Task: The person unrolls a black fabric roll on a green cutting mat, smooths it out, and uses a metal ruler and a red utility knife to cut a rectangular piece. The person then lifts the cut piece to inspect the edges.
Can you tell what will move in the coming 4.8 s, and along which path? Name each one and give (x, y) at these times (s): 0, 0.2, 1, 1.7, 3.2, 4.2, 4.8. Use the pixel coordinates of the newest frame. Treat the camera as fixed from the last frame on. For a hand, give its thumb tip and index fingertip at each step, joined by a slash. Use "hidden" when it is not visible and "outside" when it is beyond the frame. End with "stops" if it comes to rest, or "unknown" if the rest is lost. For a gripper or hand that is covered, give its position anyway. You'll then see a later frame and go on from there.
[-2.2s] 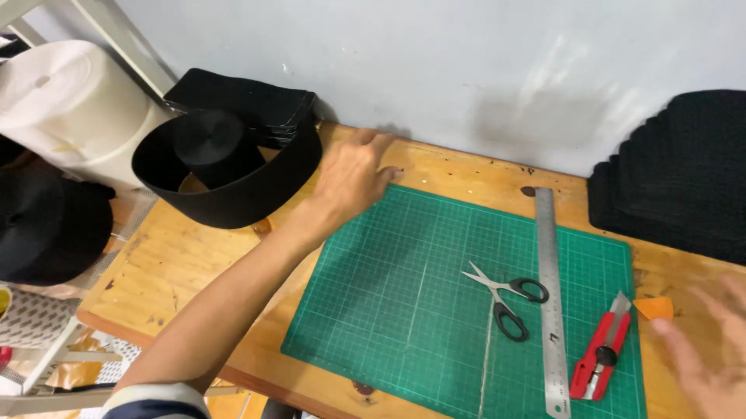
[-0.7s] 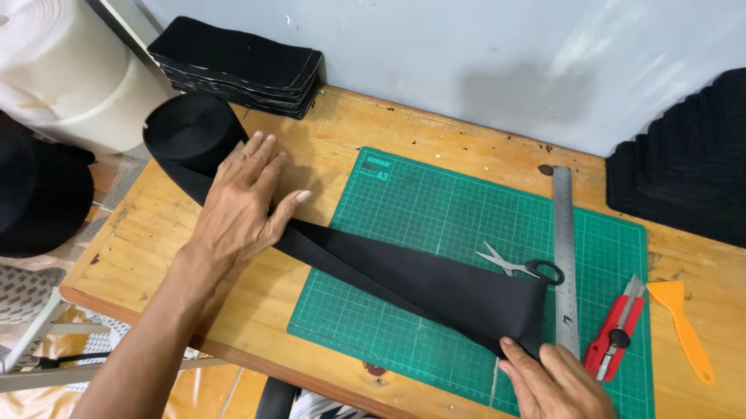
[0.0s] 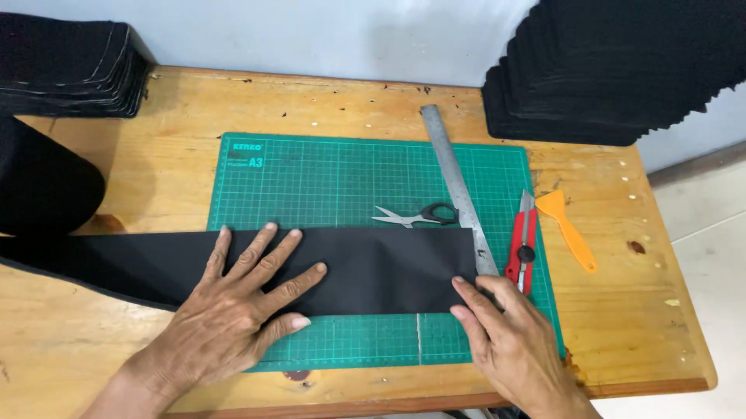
black fabric roll with loose strip: (280, 271) (288, 254) (289, 259) (304, 249) (343, 252) (342, 250) (351, 249)
black-handled scissors: (420, 219) (420, 219) (415, 205) (468, 169) stops
metal ruler: (462, 200) (459, 190) (468, 206) (468, 206) (496, 173) (487, 176) (495, 175)
red utility knife: (523, 246) (523, 246) (523, 246) (524, 210) (544, 224) (559, 188) (566, 193)
orange plastic scraper: (565, 228) (565, 228) (565, 228) (565, 228) (565, 228) (592, 193) (592, 189)
left hand: (302, 321)/(323, 265) (307, 303)/(331, 251) (339, 307)/(358, 257) (349, 295)/(366, 245) (463, 294)/(446, 256) (463, 290)/(495, 257) (482, 290)/(499, 254)
right hand: (457, 308)/(456, 277) (461, 288)/(463, 267) (433, 199)/(428, 178) (475, 255)/(478, 220) (523, 252)/(507, 243) (536, 209)/(525, 200) (521, 251)/(512, 240)

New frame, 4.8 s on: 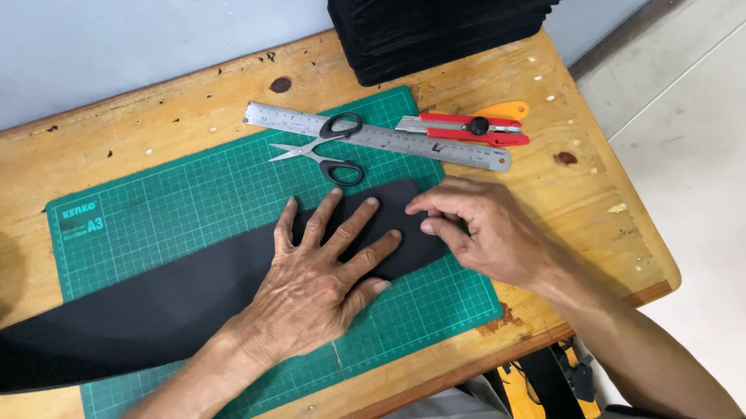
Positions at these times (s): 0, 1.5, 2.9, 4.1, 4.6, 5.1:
black fabric roll with loose strip: (227, 289) (223, 306) (251, 293) (250, 292) stops
left hand: (384, 286)/(397, 235) (286, 319)/(275, 263) (405, 286)/(422, 234) stops
right hand: (422, 221)/(409, 212) (439, 278)/(422, 235) (445, 260)/(427, 236) (443, 261)/(426, 234) (445, 260)/(427, 236) (432, 271)/(427, 239)

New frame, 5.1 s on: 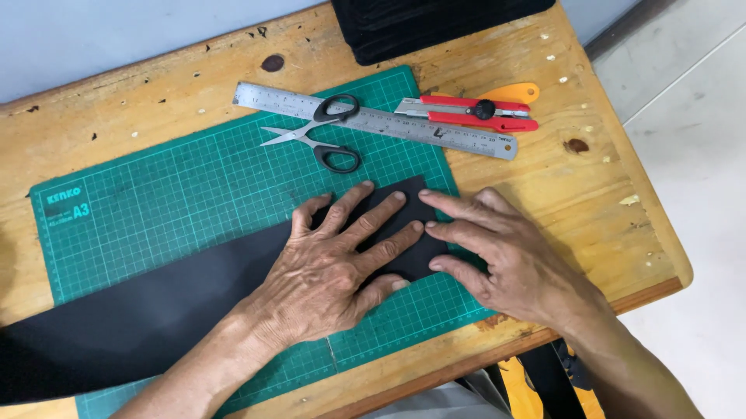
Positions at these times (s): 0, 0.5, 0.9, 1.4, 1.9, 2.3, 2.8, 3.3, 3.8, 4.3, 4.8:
black fabric roll with loose strip: (233, 285) (230, 289) (227, 294) (212, 299) (206, 303) (209, 301) (203, 304) (206, 300) (203, 305) stops
left hand: (402, 285)/(418, 226) (401, 288)/(417, 226) (400, 288)/(416, 228) (326, 305)/(339, 240) (265, 328)/(276, 262) (262, 328)/(275, 263) (271, 327)/(296, 276) (297, 321)/(314, 295) (257, 339)/(276, 297) (214, 345)/(240, 298) (210, 346)/(237, 296)
right hand: (430, 264)/(425, 230) (431, 265)/(428, 233) (438, 264)/(426, 231) (437, 264)/(420, 227) (443, 261)/(424, 230) (445, 261)/(424, 224) (441, 257)/(409, 240) (427, 260)/(409, 241) (426, 265)/(411, 240) (433, 263)/(422, 233) (430, 259)/(414, 239)

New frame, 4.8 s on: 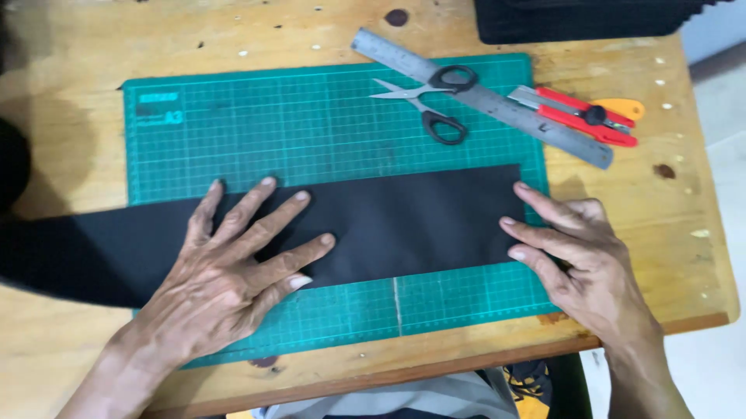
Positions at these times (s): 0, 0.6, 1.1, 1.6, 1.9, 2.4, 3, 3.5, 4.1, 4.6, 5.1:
left hand: (297, 283)/(330, 240) (355, 267)/(352, 241) (398, 277)/(448, 256) (400, 280)/(451, 256) (401, 281)/(449, 257) (399, 282)/(451, 256) (403, 281)/(451, 258) (401, 284)/(439, 259) (286, 287)/(317, 259) (277, 292)/(299, 262) (277, 288)/(298, 263)
right hand: (512, 246)/(505, 224) (513, 248)/(505, 221) (527, 244)/(514, 221) (498, 260)/(489, 251) (465, 281)/(466, 241) (519, 253)/(505, 245) (485, 259)/(504, 237) (498, 256)/(504, 236) (503, 257)/(508, 236) (507, 254)/(511, 232) (505, 255)/(506, 239)

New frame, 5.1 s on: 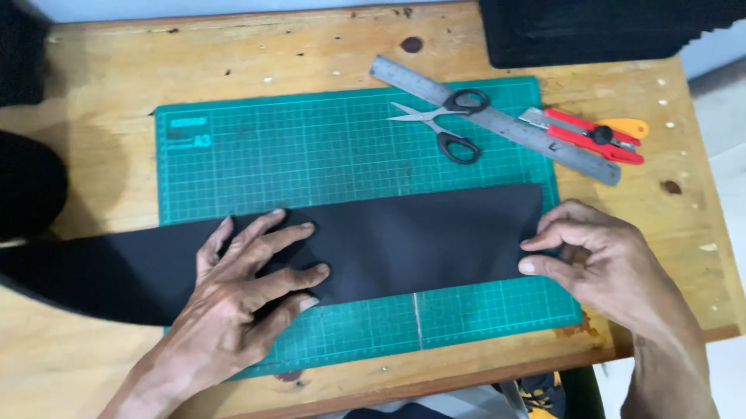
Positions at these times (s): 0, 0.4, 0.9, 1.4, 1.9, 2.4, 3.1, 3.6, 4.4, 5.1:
metal ruler: (494, 120) (494, 120) (492, 118) (500, 124) (533, 106) (380, 232) (312, 254) (300, 256) stops
left hand: (304, 301)/(325, 277) (306, 302)/(327, 278) (311, 300)/(328, 276) (310, 299)/(325, 274) (312, 304)/(324, 277) (312, 304)/(322, 276) (317, 297)/(319, 261) (304, 292)/(305, 257) (307, 308)/(301, 256) (309, 307)/(300, 246)
right hand: (523, 267)/(523, 251) (525, 254)/(521, 247) (508, 144)/(504, 112) (508, 140)/(511, 116) (544, 114)/(553, 126) (382, 245)/(389, 207) (462, 268)/(458, 234) (479, 267)/(483, 238) (509, 266)/(508, 235) (510, 264)/(509, 235)

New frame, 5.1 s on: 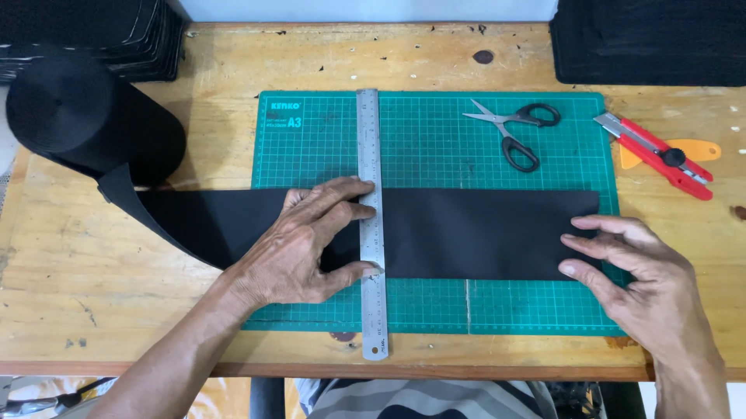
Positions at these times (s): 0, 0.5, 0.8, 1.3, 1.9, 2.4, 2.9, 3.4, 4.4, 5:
left hand: (373, 272)/(372, 218) (362, 259)/(369, 216) (366, 263)/(365, 220) (368, 274)/(368, 220) stops
right hand: (565, 264)/(566, 236) (565, 265)/(567, 233) (565, 264)/(568, 233) (567, 265)/(569, 233) (582, 256)/(572, 242) (589, 255)/(579, 251) (587, 256)/(577, 247) (588, 256)/(579, 251) (588, 256)/(579, 244) (667, 175)/(671, 155)

